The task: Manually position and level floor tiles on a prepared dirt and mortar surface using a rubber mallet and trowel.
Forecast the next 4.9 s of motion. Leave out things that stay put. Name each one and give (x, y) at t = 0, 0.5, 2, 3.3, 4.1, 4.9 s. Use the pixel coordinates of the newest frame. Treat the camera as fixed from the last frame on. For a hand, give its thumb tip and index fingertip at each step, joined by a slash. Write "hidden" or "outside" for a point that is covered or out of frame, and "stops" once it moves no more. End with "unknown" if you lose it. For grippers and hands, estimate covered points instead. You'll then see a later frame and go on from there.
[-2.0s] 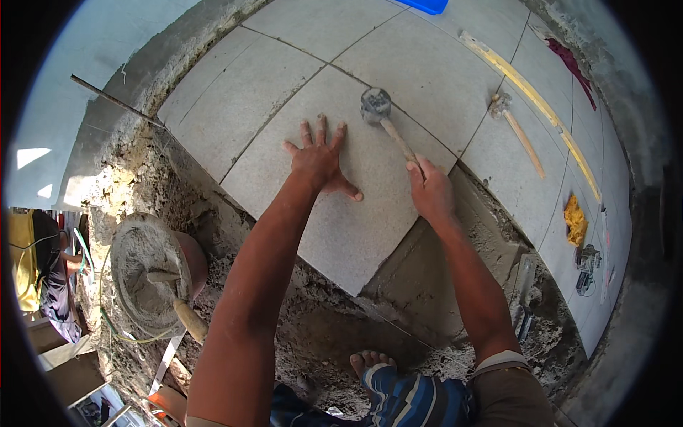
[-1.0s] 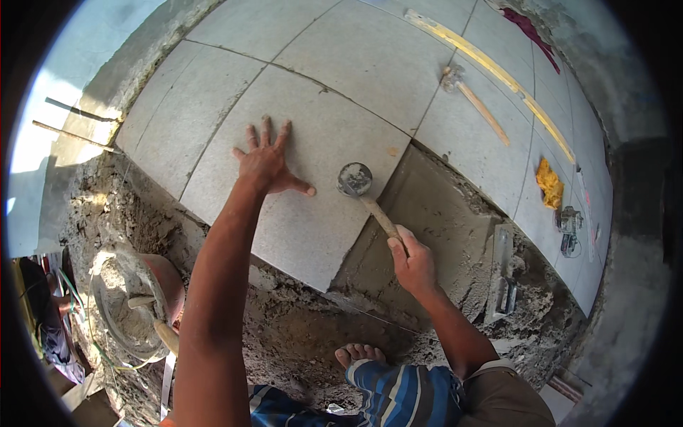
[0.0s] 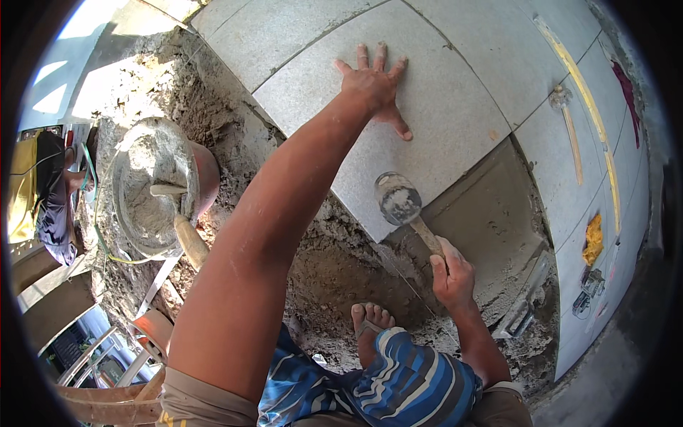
rubber mallet with wooden handle: (416, 222) (444, 206) (429, 48) (409, 35) (453, 125) (471, 159)
right hand: (433, 257)/(438, 236) (454, 242)/(457, 223) (450, 83)/(452, 77) (431, 78)/(435, 82) (463, 179)/(472, 167) (480, 204)/(489, 188)

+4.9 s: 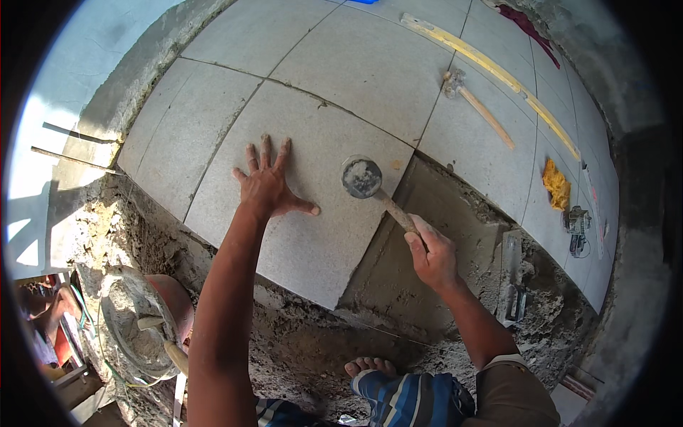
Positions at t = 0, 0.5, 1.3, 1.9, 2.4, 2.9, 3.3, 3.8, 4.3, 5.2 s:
rubber mallet with wooden handle: (383, 199) (379, 246) (368, 242) (270, 109) (278, 113) (301, 106) (287, 104) (305, 96) (405, 94) (400, 103)
right hand: (409, 235)/(412, 215) (405, 271)/(405, 249) (400, 271)/(398, 252) (302, 128)/(308, 118) (310, 135)/(318, 129) (334, 136)/(341, 127) (319, 122)/(328, 115) (343, 124)/(347, 116) (436, 118)/(444, 104) (307, 198)/(321, 157)

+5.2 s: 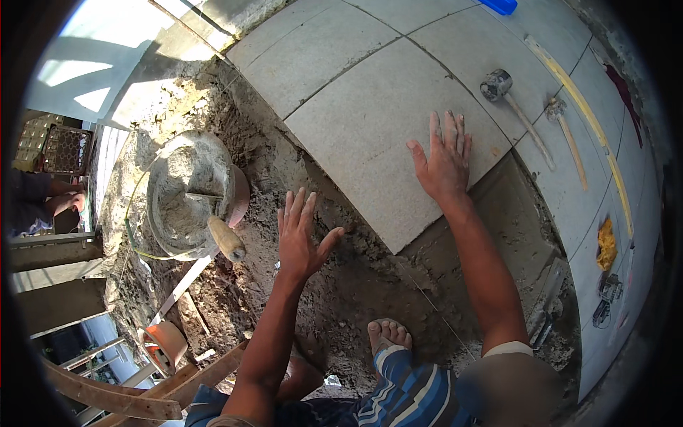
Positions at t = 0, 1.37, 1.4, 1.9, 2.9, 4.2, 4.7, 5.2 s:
left hand: (342, 231)/(314, 194) (394, 198)/(367, 131) (394, 198)/(367, 131) unknown
right hand: (412, 146)/(436, 117) (398, 140)/(423, 110) (397, 141)/(422, 110) (386, 149)/(414, 119) (411, 138)/(436, 113) (394, 158)/(405, 131) (379, 160)/(399, 126) (370, 156)/(388, 121)

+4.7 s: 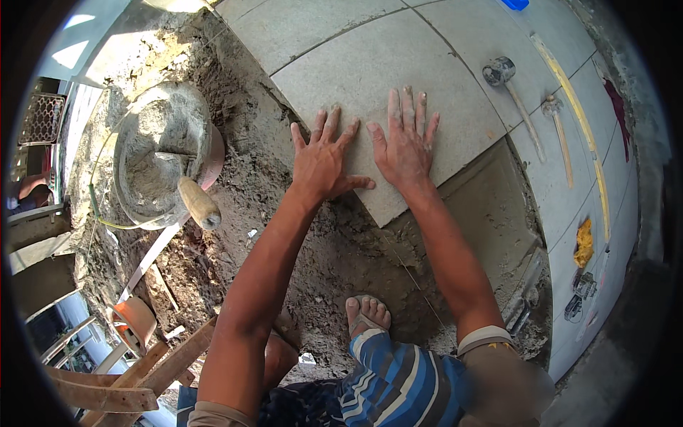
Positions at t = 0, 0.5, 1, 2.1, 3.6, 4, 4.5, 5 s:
rubber mallet with wooden handle: (511, 92) (511, 92) (511, 92) (511, 92) outside outside outside outside
left hand: (373, 189)/(355, 119) (371, 186)/(354, 120) (374, 166)/(343, 95) (372, 121)/(330, 73) (293, 80)/(263, 87) (296, 85)/(267, 89) stops
right hand: (371, 127)/(397, 94) (361, 121)/(385, 87) (359, 85)/(378, 58) (365, 97)/(377, 62) outside outside outside outside

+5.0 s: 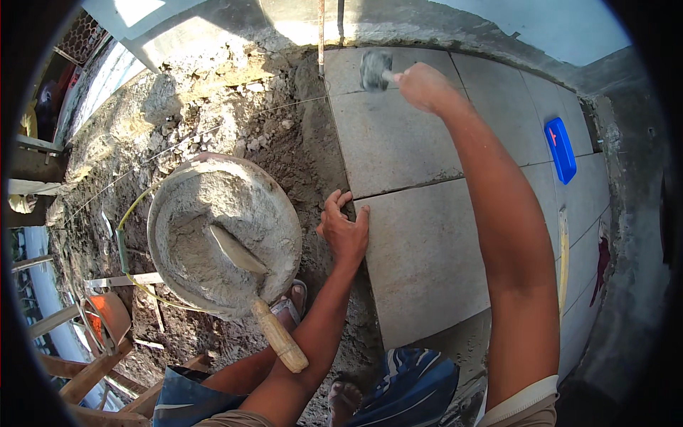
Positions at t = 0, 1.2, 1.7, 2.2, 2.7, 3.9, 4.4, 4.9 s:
rubber mallet with wooden handle: (388, 76) (384, 101) (409, 158) (478, 246) (497, 165) (458, 150) (456, 163) (465, 244)
left hand: (366, 208)/(338, 191) (365, 209)/(338, 191) (359, 203)/(336, 187) (378, 205)/(355, 175) (374, 205)/(350, 175) (354, 198)/(334, 183) (353, 201)/(336, 184) (431, 248)/(406, 201)
right hand: (399, 87)/(411, 98) (388, 96)/(402, 101) (413, 176)/(413, 186) (475, 262)/(478, 255) (489, 177)/(487, 178) (451, 172)/(457, 159) (452, 185)/(459, 172) (461, 262)/(467, 249)

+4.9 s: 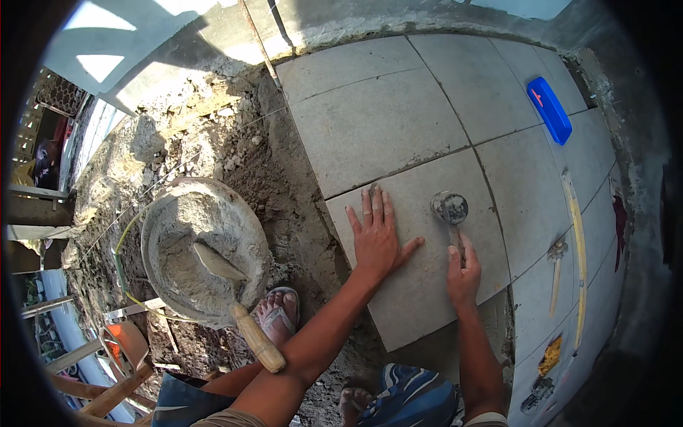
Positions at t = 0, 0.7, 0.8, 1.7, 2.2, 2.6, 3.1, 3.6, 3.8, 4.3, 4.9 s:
rubber mallet with wooden handle: (454, 226) (444, 197) (445, 197) (440, 196) (461, 190) (464, 190) (471, 183) (461, 193) (466, 193) (457, 197) (466, 196)
left hand: (419, 238)/(384, 193) (421, 222)/(373, 181) unknown
right hand: (455, 247)/(461, 232) (445, 220)/(451, 204) (445, 219)/(451, 203) (443, 221)/(449, 206) (458, 214)/(466, 198) (463, 211)/(469, 198) (468, 204)/(474, 195) (460, 215)/(468, 203) stops

